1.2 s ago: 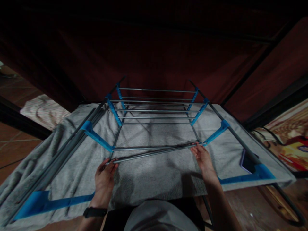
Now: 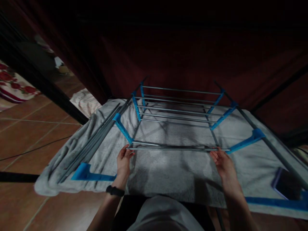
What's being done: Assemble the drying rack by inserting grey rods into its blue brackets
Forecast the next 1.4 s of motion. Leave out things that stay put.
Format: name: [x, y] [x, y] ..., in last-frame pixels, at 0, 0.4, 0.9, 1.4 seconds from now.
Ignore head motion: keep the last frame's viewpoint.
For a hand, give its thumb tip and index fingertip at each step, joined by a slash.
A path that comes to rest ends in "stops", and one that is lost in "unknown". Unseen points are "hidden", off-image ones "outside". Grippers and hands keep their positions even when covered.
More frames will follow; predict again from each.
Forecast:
grey metal rod: [177, 149] [177, 150] [182, 157] [184, 158]
left hand: [131, 148]/[129, 147] [132, 149]/[129, 147] [134, 156]/[140, 151] [136, 155]/[141, 150]

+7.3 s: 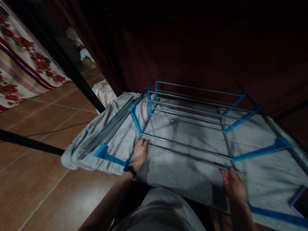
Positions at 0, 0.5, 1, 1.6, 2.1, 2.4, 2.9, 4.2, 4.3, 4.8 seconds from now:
grey metal rod: [189, 157] [186, 156] [186, 155] [182, 151] [175, 145] [172, 141] [169, 140] [157, 129] [157, 129] [154, 126]
left hand: [145, 147]/[150, 143] [146, 144]/[143, 141] [148, 141]/[145, 140] [155, 137]/[152, 136] [163, 135]/[160, 133] [166, 135]/[163, 133] [170, 137]/[167, 133] [167, 132]/[163, 126] [169, 134]/[165, 127] [172, 138]/[167, 130]

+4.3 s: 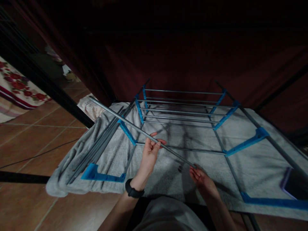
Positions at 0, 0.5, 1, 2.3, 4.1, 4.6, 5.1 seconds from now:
grey metal rod: [149, 137] [147, 134] [146, 124] [189, 137] [193, 159] [192, 159] [189, 158]
left hand: [161, 141]/[156, 135] [164, 144]/[159, 136] [167, 144]/[161, 134] [165, 154]/[168, 150] [141, 156]/[145, 154] [144, 152]/[141, 149] [146, 149]/[142, 148]
right hand: [196, 170]/[195, 167] [190, 172]/[189, 171] [184, 173]/[185, 172] [197, 161]/[195, 160] [221, 161]/[223, 165] [222, 162]/[223, 163] [222, 164]/[223, 164]

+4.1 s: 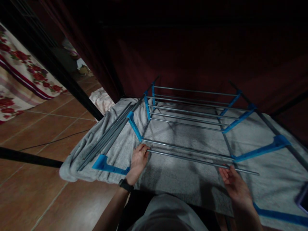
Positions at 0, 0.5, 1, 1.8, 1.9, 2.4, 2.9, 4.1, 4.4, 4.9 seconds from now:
grey metal rod: [198, 161] [197, 160] [195, 159] [188, 155] [187, 155] [178, 150] [170, 145] [154, 131] [152, 123] [163, 108]
left hand: [146, 152]/[150, 150] [150, 149]/[146, 145] [152, 145]/[148, 145] [165, 145]/[162, 144] [166, 144]/[163, 143] [173, 145]/[169, 144] [167, 140]/[162, 137] [178, 147]/[174, 139] [179, 151]/[177, 143] [178, 151]/[176, 142]
right hand: [228, 166]/[230, 170] [230, 168]/[231, 168] [230, 169]/[230, 169] [224, 168]/[225, 169] [223, 168]/[224, 168] [220, 166]/[222, 167] [220, 168]/[223, 169] [199, 169]/[198, 168] [190, 171]/[188, 171] [187, 170]/[185, 168]

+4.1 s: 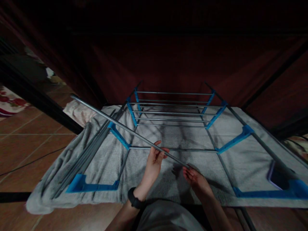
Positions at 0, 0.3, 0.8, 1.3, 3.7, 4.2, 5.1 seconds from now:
grey metal rod: [141, 137] [138, 130] [147, 113] [192, 116] [184, 161] [179, 160] [178, 158]
left hand: [165, 150]/[161, 143] [167, 154]/[164, 146] [166, 154]/[164, 145] [157, 154]/[159, 150] [145, 165]/[153, 157] [142, 166]/[150, 157] [134, 163]/[136, 160]
right hand: [189, 168]/[188, 167] [180, 171]/[180, 172] [178, 171]/[176, 170] [188, 165]/[187, 163] unknown

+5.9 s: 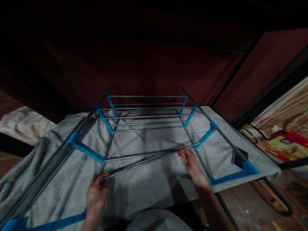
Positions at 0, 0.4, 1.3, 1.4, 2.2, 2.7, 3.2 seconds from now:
grey metal rod: [154, 160] [153, 159] [156, 154] [155, 154] [154, 153] [156, 148] [157, 149]
left hand: [106, 180]/[109, 176] [106, 178]/[109, 175] [97, 165]/[94, 167] [97, 164]/[95, 166] [94, 161]/[90, 162] [88, 156]/[94, 152] [92, 156]/[94, 152]
right hand: [184, 148]/[185, 150] [184, 148]/[185, 150] [181, 151]/[180, 153] [178, 152]/[176, 154] [127, 157]/[119, 155] [127, 154]/[120, 151] [129, 154]/[121, 153]

